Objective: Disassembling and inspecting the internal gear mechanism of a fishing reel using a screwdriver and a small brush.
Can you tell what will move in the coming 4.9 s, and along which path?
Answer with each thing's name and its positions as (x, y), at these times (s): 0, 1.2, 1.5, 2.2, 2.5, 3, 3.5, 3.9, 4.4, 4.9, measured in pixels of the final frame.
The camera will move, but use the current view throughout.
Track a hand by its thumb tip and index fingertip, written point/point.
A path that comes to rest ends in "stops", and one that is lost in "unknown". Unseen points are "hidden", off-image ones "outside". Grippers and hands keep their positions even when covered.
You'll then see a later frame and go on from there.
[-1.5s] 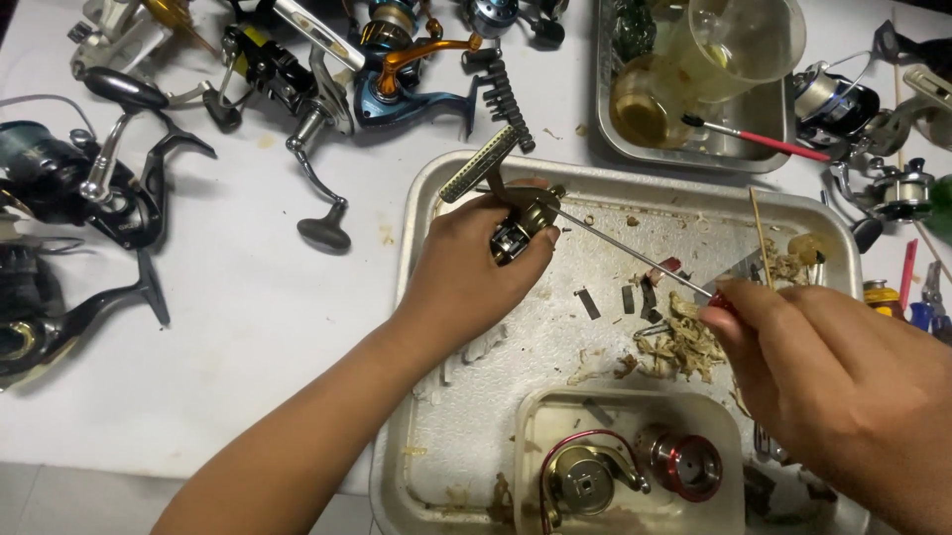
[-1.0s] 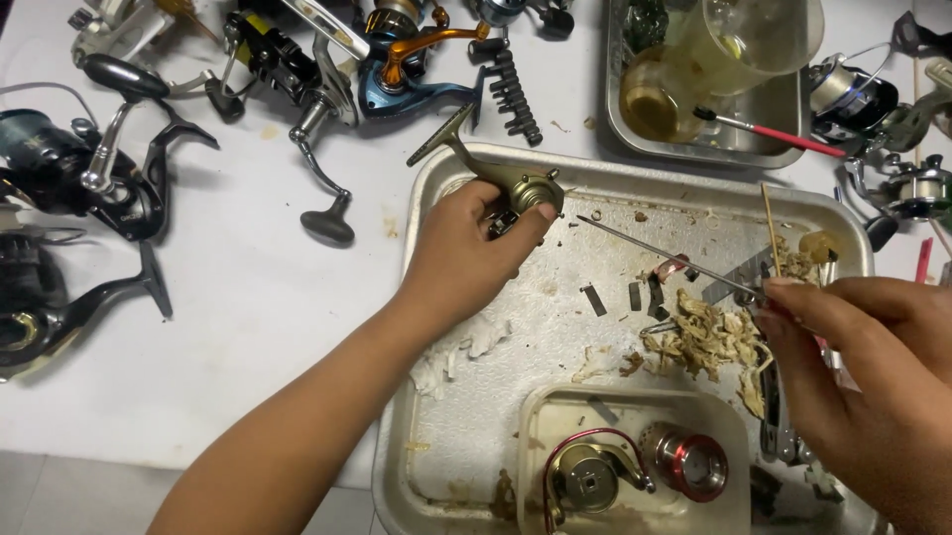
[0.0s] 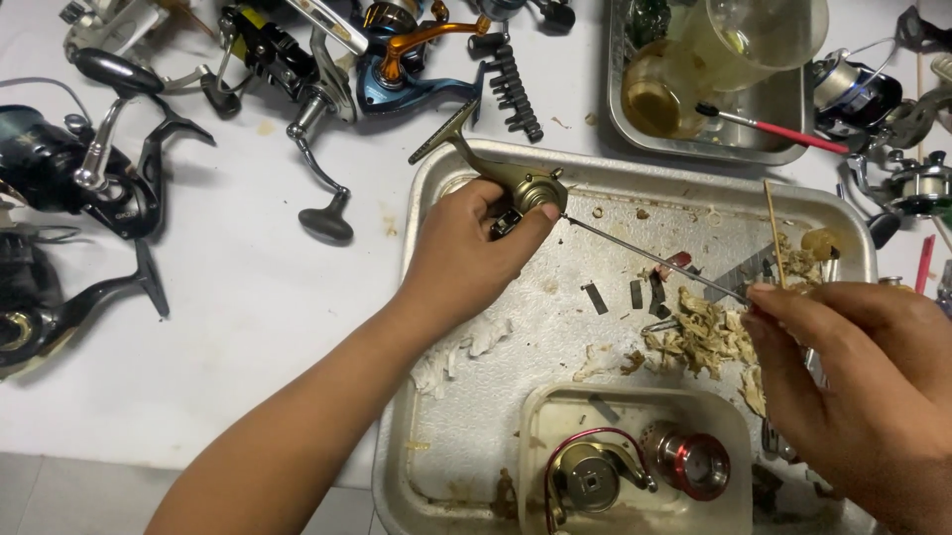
olive-gold fishing reel body: (527, 189) (528, 191) (532, 191) (537, 191) (537, 191) (540, 194) (543, 199) (554, 207) (561, 219) (570, 233)
red-handled screwdriver: (693, 275) (677, 278) (681, 281) (688, 278) (690, 278) (678, 294) (672, 289) (664, 293) (661, 298) (656, 304)
left hand: (555, 205)/(531, 225) (555, 208)/(552, 215) (560, 210)/(553, 219) (565, 214)/(558, 226) (562, 212)/(560, 203) (563, 218)/(560, 176) (572, 225)/(565, 171) (581, 234)/(573, 176) (587, 250)/(583, 180) (599, 262)/(595, 195)
right hand: (745, 314)/(756, 276) (734, 324)/(734, 286) (736, 338)/(739, 309) (748, 325)/(762, 297) (749, 320)/(766, 290) (718, 338)/(756, 337) (722, 341)/(731, 317) (730, 340)/(693, 365) (718, 365)/(704, 329) (725, 367)/(684, 331)

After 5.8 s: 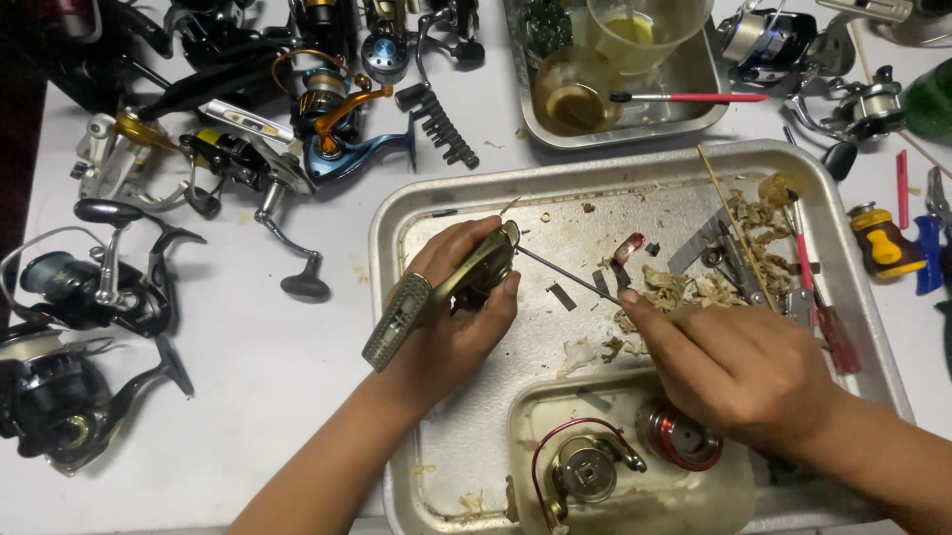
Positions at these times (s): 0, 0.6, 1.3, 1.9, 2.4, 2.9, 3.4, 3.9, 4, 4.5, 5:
olive-gold fishing reel body: (480, 260) (485, 265) (493, 271) (429, 204) (434, 203) (430, 203) (430, 201) (437, 200) (436, 200) (436, 202) (412, 199)
red-handled screwdriver: (595, 290) (596, 298) (602, 301) (697, 240) (593, 237) (597, 242) (599, 245) (606, 256) (617, 269) (623, 280) (553, 324)
left hand: (512, 281)/(495, 224) (516, 288)/(496, 228) (521, 291)/(502, 236) (454, 216)/(448, 222) (453, 214)/(449, 219) (465, 226)/(450, 216) (466, 226)/(446, 213) (482, 240)/(445, 208) (481, 238)/(444, 209) (480, 239)/(445, 207) (451, 221)/(431, 205)
right hand: (651, 323)/(629, 299) (644, 348)/(627, 316) (652, 337)/(619, 321) (773, 299)/(728, 243) (652, 257)/(621, 242) (663, 257)/(631, 239) (662, 265)/(632, 240) (670, 267)/(642, 249) (684, 276)/(659, 264) (678, 280)/(663, 272) (560, 301)/(550, 288)

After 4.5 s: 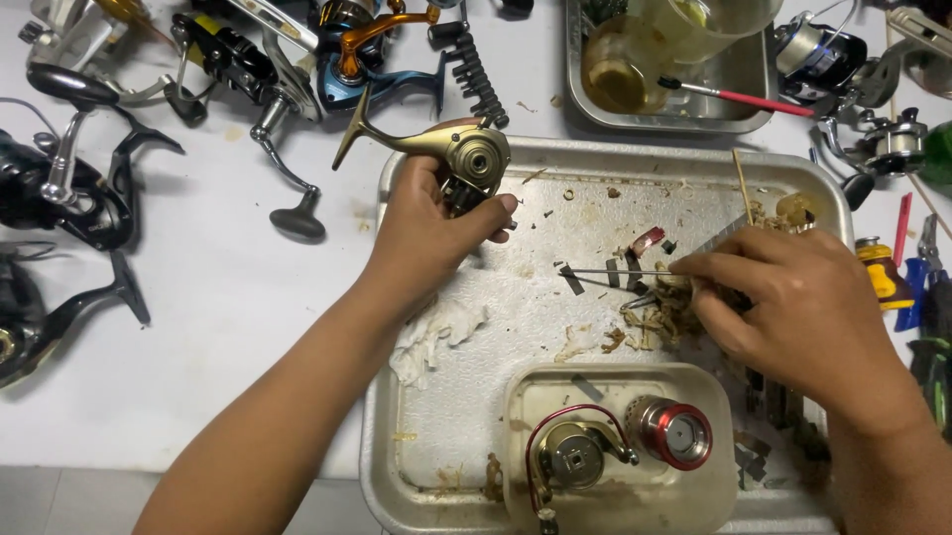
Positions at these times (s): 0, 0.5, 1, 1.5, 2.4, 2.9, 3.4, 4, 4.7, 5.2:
olive-gold fishing reel body: (467, 153) (446, 142) (458, 144) (485, 164) (513, 177) (512, 182) (517, 182) (532, 198) (498, 155) (449, 116)
red-handled screwdriver: (640, 272) (561, 306) (554, 295) (708, 175) (571, 299) (540, 309) (528, 334) (571, 225) (557, 234) (548, 239)
left hand: (511, 202)/(472, 161) (488, 175)/(463, 154) (446, 148)/(465, 164) (466, 176)/(497, 167) (509, 207)/(518, 111) (526, 217)/(522, 127) (529, 223)/(529, 141) (536, 247)/(544, 158) (496, 196)/(501, 121) (455, 155)/(443, 93)
right hand: (698, 280)/(683, 270) (573, 284)/(565, 268) (572, 267)/(558, 254) (583, 226)/(582, 215) (556, 212)/(553, 199) (551, 207)/(531, 206) (562, 224)/(540, 214) (570, 249)/(579, 222) (588, 193)/(589, 181) (556, 227)/(538, 205)

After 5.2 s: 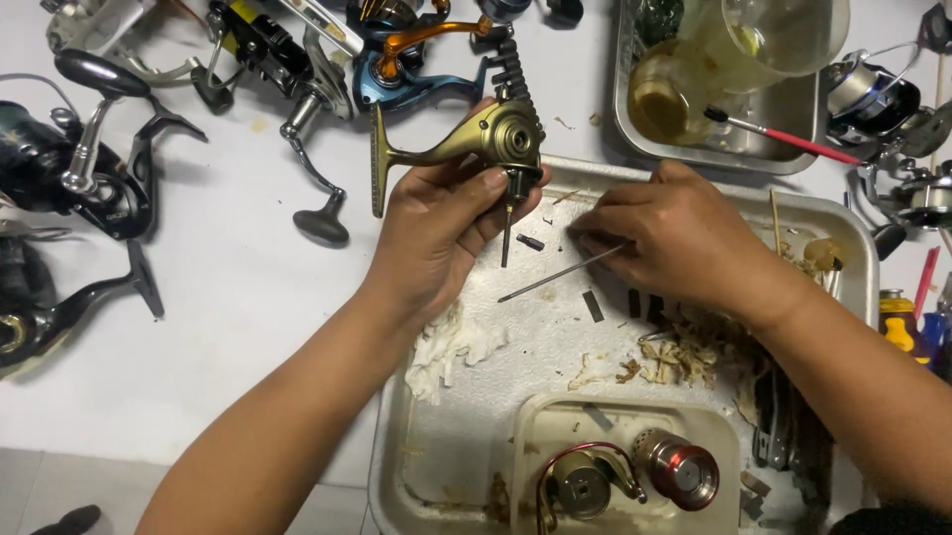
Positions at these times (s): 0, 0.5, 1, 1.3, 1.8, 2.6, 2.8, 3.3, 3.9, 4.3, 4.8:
olive-gold fishing reel body: (500, 138) (526, 147) (718, 197) (694, 186) (679, 192) (678, 201) (679, 193) (674, 216) (686, 234) (756, 201) (702, 185)
red-handled screwdriver: (580, 265) (605, 261) (941, 294) (866, 278) (774, 348) (710, 373) (763, 360) outside outside outside (942, 214)
left hand: (504, 182)/(494, 110) (523, 193)/(514, 116) (698, 239)/(703, 206) (673, 226)/(682, 213) (669, 231)/(671, 213) (668, 235)/(669, 210) (668, 228)/(668, 205) (653, 237)/(657, 233) (668, 255)/(673, 244) (733, 234)/(746, 191) (696, 223)/(705, 144)
right hand: (589, 253)/(573, 228) (613, 246)/(607, 230) (780, 260)/(767, 247) (753, 249)/(742, 235) (719, 246)/(713, 246) (739, 265)/(710, 261) (720, 252)/(715, 240) outside outside outside outside

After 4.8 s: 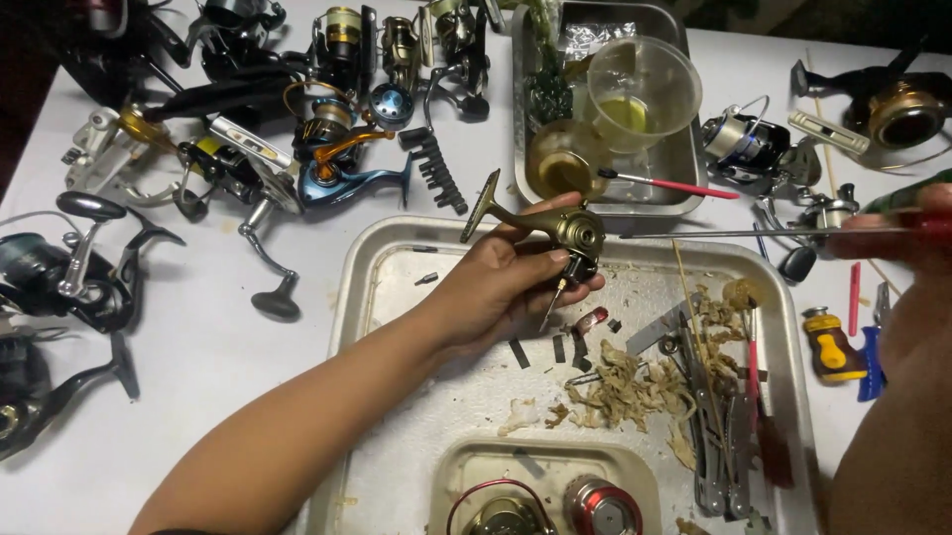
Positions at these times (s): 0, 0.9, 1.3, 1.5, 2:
red-handled screwdriver: (811, 232) (742, 241) (737, 242) (735, 244) (728, 246)
right hand: outside/(922, 187) (876, 239)/(837, 204) (866, 246)/(825, 205) (861, 248)/(817, 209) (843, 243)/(801, 222)

